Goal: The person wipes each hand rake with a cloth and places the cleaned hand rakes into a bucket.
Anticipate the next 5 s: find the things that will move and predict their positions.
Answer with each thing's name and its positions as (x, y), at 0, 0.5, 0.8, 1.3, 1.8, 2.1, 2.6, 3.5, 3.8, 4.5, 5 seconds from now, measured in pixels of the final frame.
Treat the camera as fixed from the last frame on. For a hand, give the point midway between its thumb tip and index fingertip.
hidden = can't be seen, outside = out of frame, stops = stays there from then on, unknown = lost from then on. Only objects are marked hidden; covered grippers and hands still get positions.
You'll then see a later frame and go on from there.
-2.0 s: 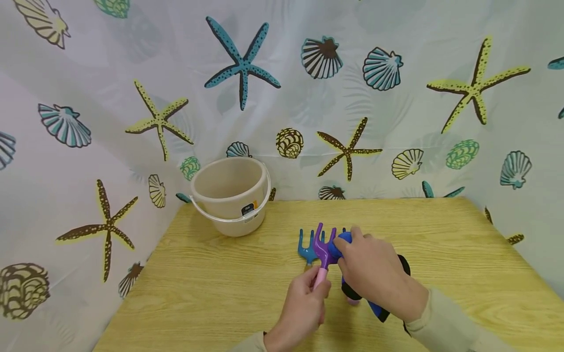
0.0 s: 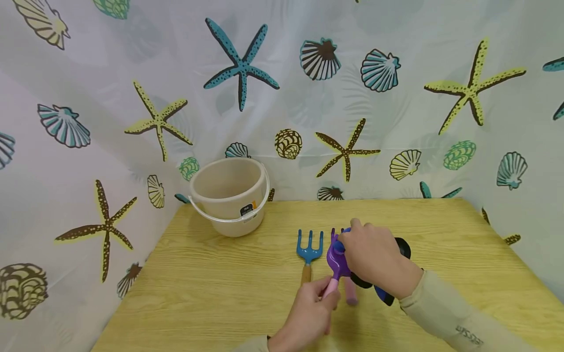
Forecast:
purple hand rake with pink handle: (337, 274) (327, 269) (324, 271) (333, 271) (332, 270) (329, 270) (326, 270) (327, 272) (320, 265) (318, 263) (323, 260)
blue and black cloth: (366, 264) (354, 271) (349, 270) (358, 257) (363, 256) (356, 269) (356, 266) (343, 257) (341, 261) (338, 262) (358, 253)
left hand: (339, 278) (333, 277) (332, 279) (334, 275) (336, 274) (335, 277) (334, 278) (333, 277) (328, 271) stops
right hand: (343, 245) (330, 255) (326, 260) (333, 243) (339, 235) (334, 249) (333, 247) (327, 264) (328, 262) (326, 259) (342, 228)

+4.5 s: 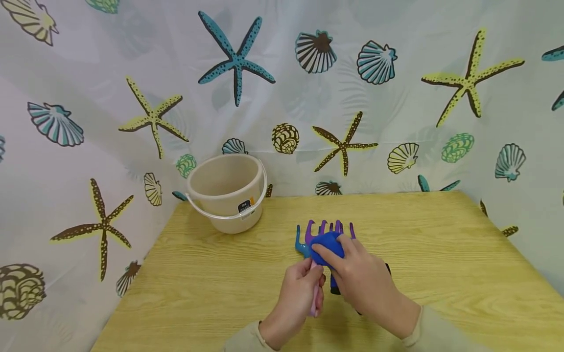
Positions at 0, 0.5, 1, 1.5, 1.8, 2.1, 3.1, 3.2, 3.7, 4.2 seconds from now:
purple hand rake with pink handle: (316, 258) (320, 256) (314, 254) (321, 258) (319, 260) (328, 264) (326, 261) (329, 264) (340, 271) (334, 266)
blue and black cloth: (335, 257) (355, 248) (338, 264) (356, 249) (342, 264) (362, 249) (345, 260) (350, 254) (375, 245) (364, 252)
left hand: (325, 264) (326, 264) (323, 264) (327, 265) (326, 264) (333, 270) (334, 266) (335, 265) (343, 277) (338, 271)
right hand: (323, 255) (339, 224) (323, 247) (337, 226) (324, 246) (338, 224) (322, 242) (325, 232) (343, 222) (342, 221)

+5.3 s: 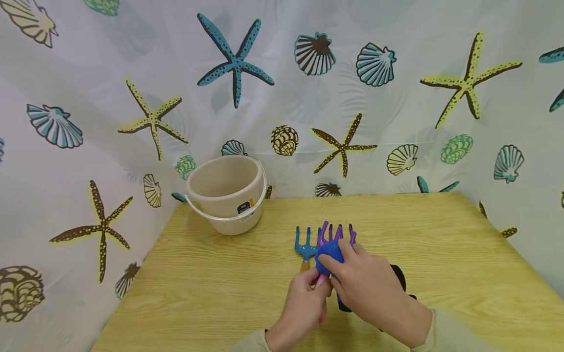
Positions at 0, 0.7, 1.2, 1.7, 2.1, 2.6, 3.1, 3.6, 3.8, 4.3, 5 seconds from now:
purple hand rake with pink handle: (324, 271) (327, 264) (323, 262) (327, 265) (329, 268) (322, 268) (322, 262) (324, 265) (322, 263) (275, 213) (213, 177)
blue and black cloth: (344, 274) (349, 260) (356, 257) (374, 253) (374, 253) (347, 276) (357, 268) (353, 256) (357, 249) (359, 256) (369, 279)
left hand: (333, 276) (332, 268) (330, 271) (333, 273) (334, 276) (330, 275) (329, 270) (329, 269) (326, 268) (275, 223) (213, 183)
right hand: (324, 262) (328, 242) (338, 234) (347, 221) (345, 225) (325, 258) (334, 249) (328, 235) (330, 225) (340, 231) (349, 267)

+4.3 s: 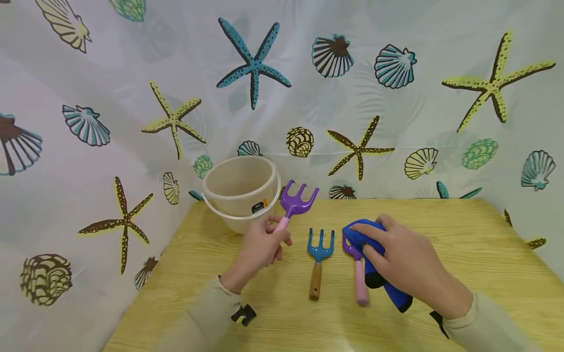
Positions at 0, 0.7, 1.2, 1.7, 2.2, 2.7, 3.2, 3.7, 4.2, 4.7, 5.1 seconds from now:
purple hand rake with pink handle: (289, 213) (229, 176) (232, 172) (230, 178) (229, 184) (227, 191) stops
blue and black cloth: (375, 260) (384, 284) (396, 290) (400, 293) (400, 297) (397, 294) (398, 297) (395, 297) (391, 292) (379, 280) (360, 270)
left hand: (289, 223) (228, 182) (234, 173) (241, 190) (253, 187) (297, 227) (321, 276) (317, 272) (317, 263) (325, 266) (333, 271)
right hand: (355, 234) (363, 271) (378, 283) (383, 288) (381, 285) (376, 278) (375, 280) (373, 281) (369, 273) (359, 259) (341, 251)

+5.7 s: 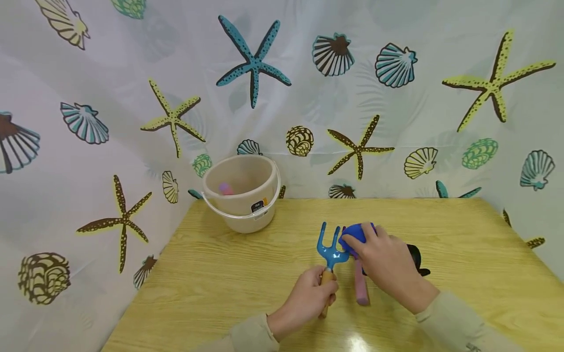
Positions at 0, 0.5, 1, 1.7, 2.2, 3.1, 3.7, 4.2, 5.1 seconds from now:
blue and black cloth: (368, 248) (363, 270) (359, 274) (358, 274) (372, 250) (357, 267) (356, 269) (371, 291) (373, 260)
blue hand rake with wooden handle: (330, 267) (331, 267) (331, 270) (334, 272) (336, 278) (341, 286) (340, 283) (337, 279) (341, 282)
left hand: (338, 277) (339, 276) (339, 278) (341, 281) (345, 288) (346, 297) (347, 293) (345, 286) (349, 291)
right hand: (347, 243) (345, 252) (336, 259) (336, 261) (347, 243) (335, 248) (334, 251) (344, 268) (353, 256)

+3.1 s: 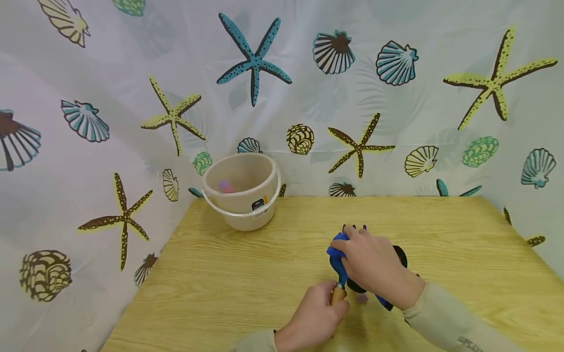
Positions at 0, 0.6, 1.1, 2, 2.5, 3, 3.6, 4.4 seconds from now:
blue and black cloth: (357, 265) (356, 267) (371, 289) (374, 258) (369, 279) (371, 274) (365, 285) (373, 248)
blue hand rake with wooden handle: (341, 284) (340, 281) (337, 277) (341, 279) (337, 276) (334, 273) stops
left hand: (346, 295) (347, 291) (345, 284) (349, 289) (347, 282) stops
right hand: (336, 247) (335, 249) (344, 266) (353, 254) (344, 261) (351, 258) (343, 267) (356, 246)

